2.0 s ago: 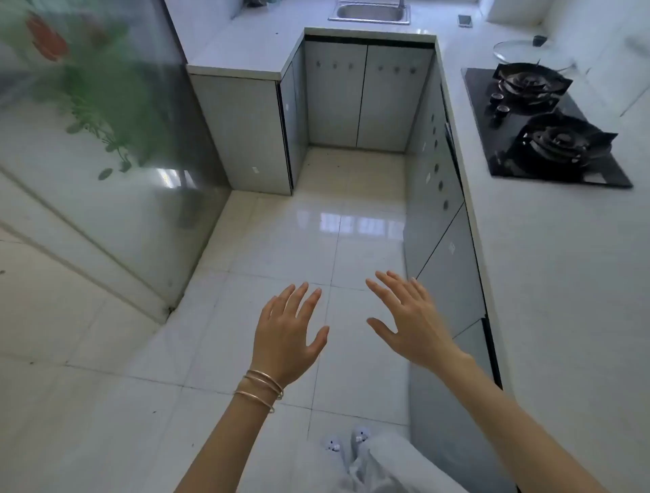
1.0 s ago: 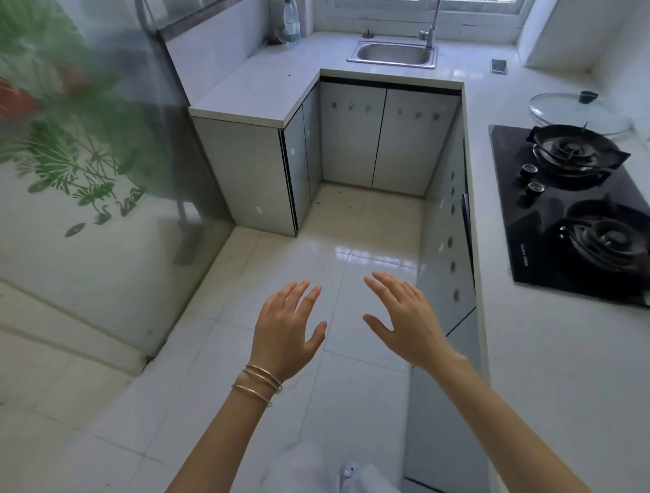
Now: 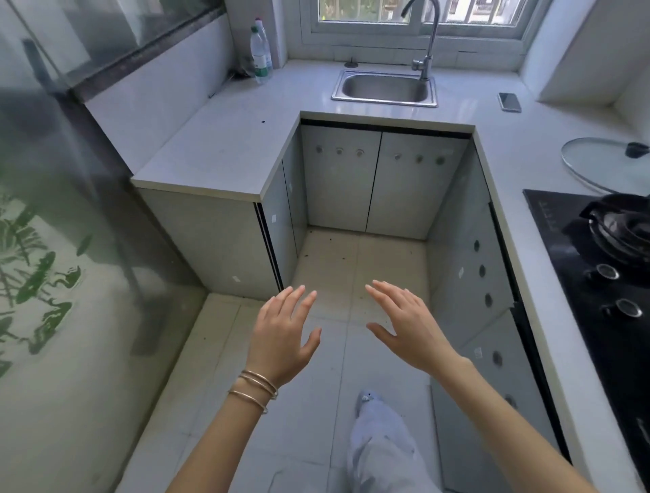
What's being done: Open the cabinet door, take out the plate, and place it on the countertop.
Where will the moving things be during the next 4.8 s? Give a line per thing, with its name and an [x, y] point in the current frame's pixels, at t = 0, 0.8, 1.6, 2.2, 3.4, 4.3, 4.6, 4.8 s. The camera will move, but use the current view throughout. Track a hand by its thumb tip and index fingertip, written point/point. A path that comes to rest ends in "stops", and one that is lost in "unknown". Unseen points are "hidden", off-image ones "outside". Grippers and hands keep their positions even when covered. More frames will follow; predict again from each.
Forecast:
gray cabinet door with black trim: [278, 234] [278, 234] [278, 234] [278, 234] [278, 234] [277, 212] [284, 211] [290, 208]
left hand: [316, 328]/[311, 298] [326, 193]/[319, 185] [315, 145]/[306, 143] [313, 144]/[302, 145] [276, 169]/[276, 154] [282, 159]/[278, 151] [290, 168]/[291, 161] [300, 167]/[294, 160]
right hand: [369, 322]/[368, 285] [361, 185]/[354, 162] [334, 129]/[325, 116] [324, 130]/[313, 121] [301, 168]/[291, 159] [305, 171]/[297, 159] [312, 180]/[302, 166] [318, 187]/[303, 171]

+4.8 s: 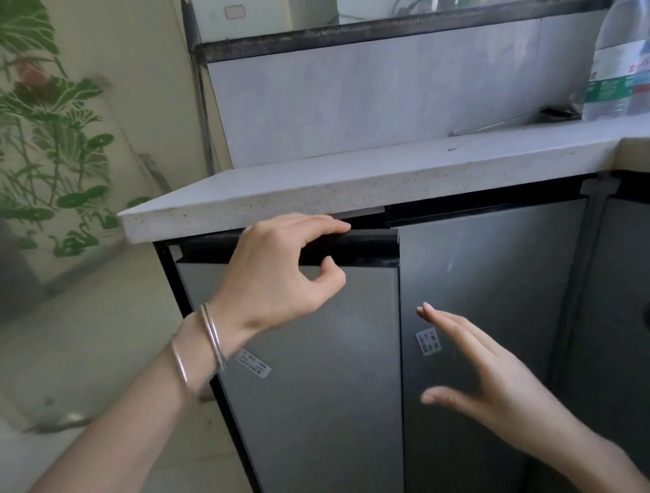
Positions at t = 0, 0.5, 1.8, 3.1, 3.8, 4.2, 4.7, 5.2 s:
gray cabinet door with black trim: [310, 371] [309, 373] [181, 399] stops
gray cabinet door with black trim: [482, 335] [482, 335] [482, 335] [540, 416] outside [511, 409] stops
left hand: [331, 250]/[348, 224] [414, 275]/[374, 230] [269, 487]/[279, 437] outside/[539, 443] outside [479, 465]/[485, 420] [365, 440]/[363, 406] [313, 370]/[301, 345]
right hand: [419, 405]/[417, 303] [445, 396]/[444, 286] outside/[375, 403] outside outside outside/[553, 487] [425, 457]/[425, 391] [373, 370]/[371, 341]

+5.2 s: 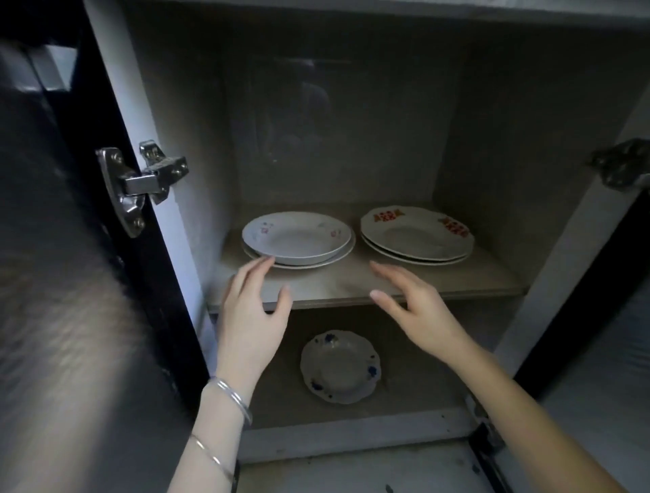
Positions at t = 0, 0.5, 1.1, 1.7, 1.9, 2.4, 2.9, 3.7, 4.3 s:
stack of white plates with pink flowers: [298, 239] [299, 236] [307, 249] [340, 298] [355, 310] [388, 313] hidden hidden hidden
left hand: [288, 285]/[275, 253] [285, 273]/[273, 250] [289, 270]/[264, 245] [297, 323]/[256, 278] [306, 333]/[294, 304] [321, 325]/[310, 312] unknown
right hand: [369, 293]/[369, 259] [341, 244]/[341, 250] [345, 264]/[353, 250] [386, 322]/[398, 285] [404, 333]/[415, 293] [451, 334]/[455, 296] unknown

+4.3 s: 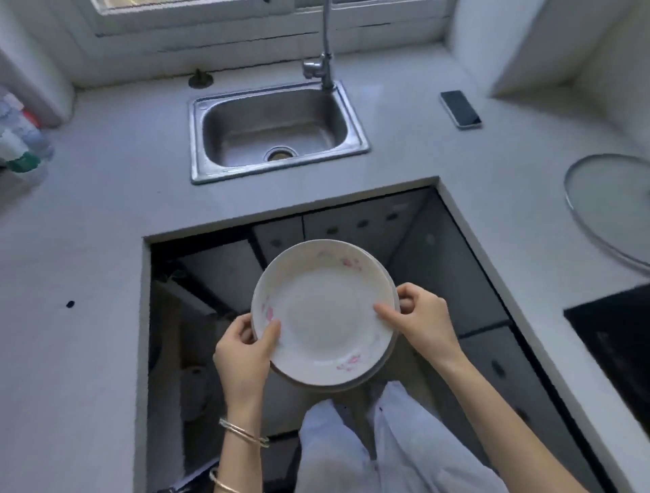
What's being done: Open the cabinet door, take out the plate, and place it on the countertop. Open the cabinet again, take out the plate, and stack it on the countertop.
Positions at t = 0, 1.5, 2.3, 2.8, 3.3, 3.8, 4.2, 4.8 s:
left hand: [278, 321]/[271, 318] outside unknown

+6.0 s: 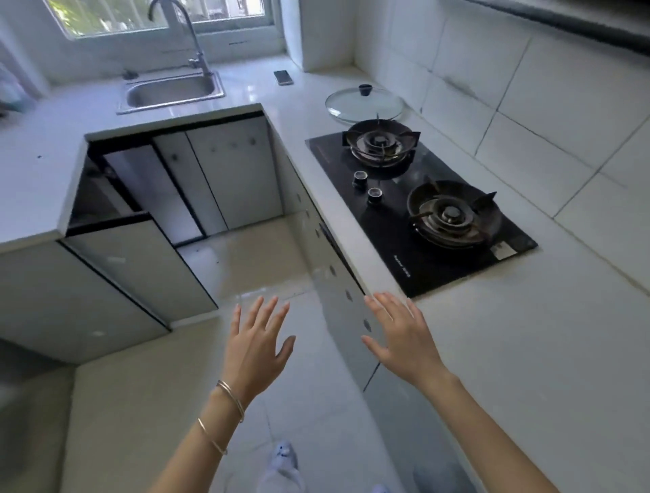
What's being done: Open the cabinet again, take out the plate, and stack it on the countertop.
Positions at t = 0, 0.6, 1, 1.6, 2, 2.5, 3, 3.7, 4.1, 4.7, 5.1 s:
left hand: [291, 336]/[282, 313] [171, 283]/[169, 269] [173, 245]/[169, 241] [174, 181]/[167, 185] [145, 148]/[139, 152] [126, 137]/[118, 143] [112, 123]/[103, 132] [107, 171]/[99, 181] [110, 215]/[101, 222] [105, 235]/[92, 236] [97, 237]/[95, 237]
right hand: [365, 335]/[370, 301] [214, 270]/[223, 247] [204, 227]/[207, 215] [207, 165]/[206, 161] [173, 132]/[173, 131] [143, 123]/[132, 116] [122, 116]/[106, 112] [112, 161]/[100, 158] [115, 204]/[109, 203] [109, 220]/[98, 215] [109, 220]/[98, 217]

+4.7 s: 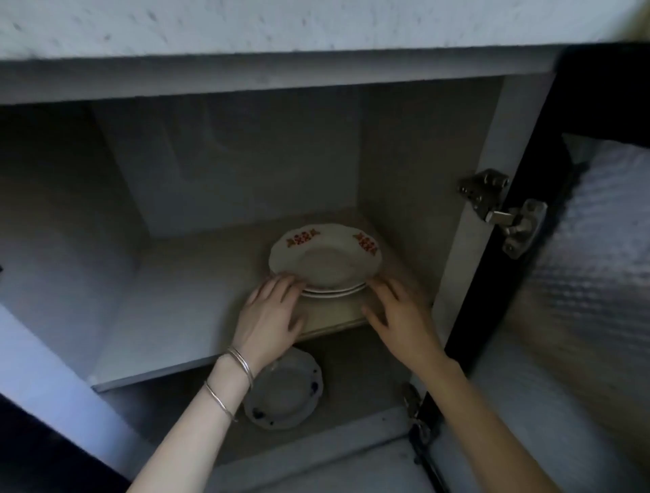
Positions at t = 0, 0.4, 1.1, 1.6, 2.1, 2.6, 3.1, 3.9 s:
stack of white plates with red and orange patterns: [325, 260] [323, 262] [304, 301] [308, 300] [314, 326] [292, 367] hidden hidden
left hand: [299, 317]/[301, 289] [298, 301]/[306, 296] [291, 347]/[290, 317] [280, 316]/[269, 277] [278, 331]/[259, 314] [200, 398]/[172, 331] unknown
right hand: [363, 307]/[367, 276] [362, 308]/[362, 278] [346, 309]/[358, 277] [344, 305]/[350, 285] [356, 332]/[372, 303] [406, 388]/[460, 335] unknown

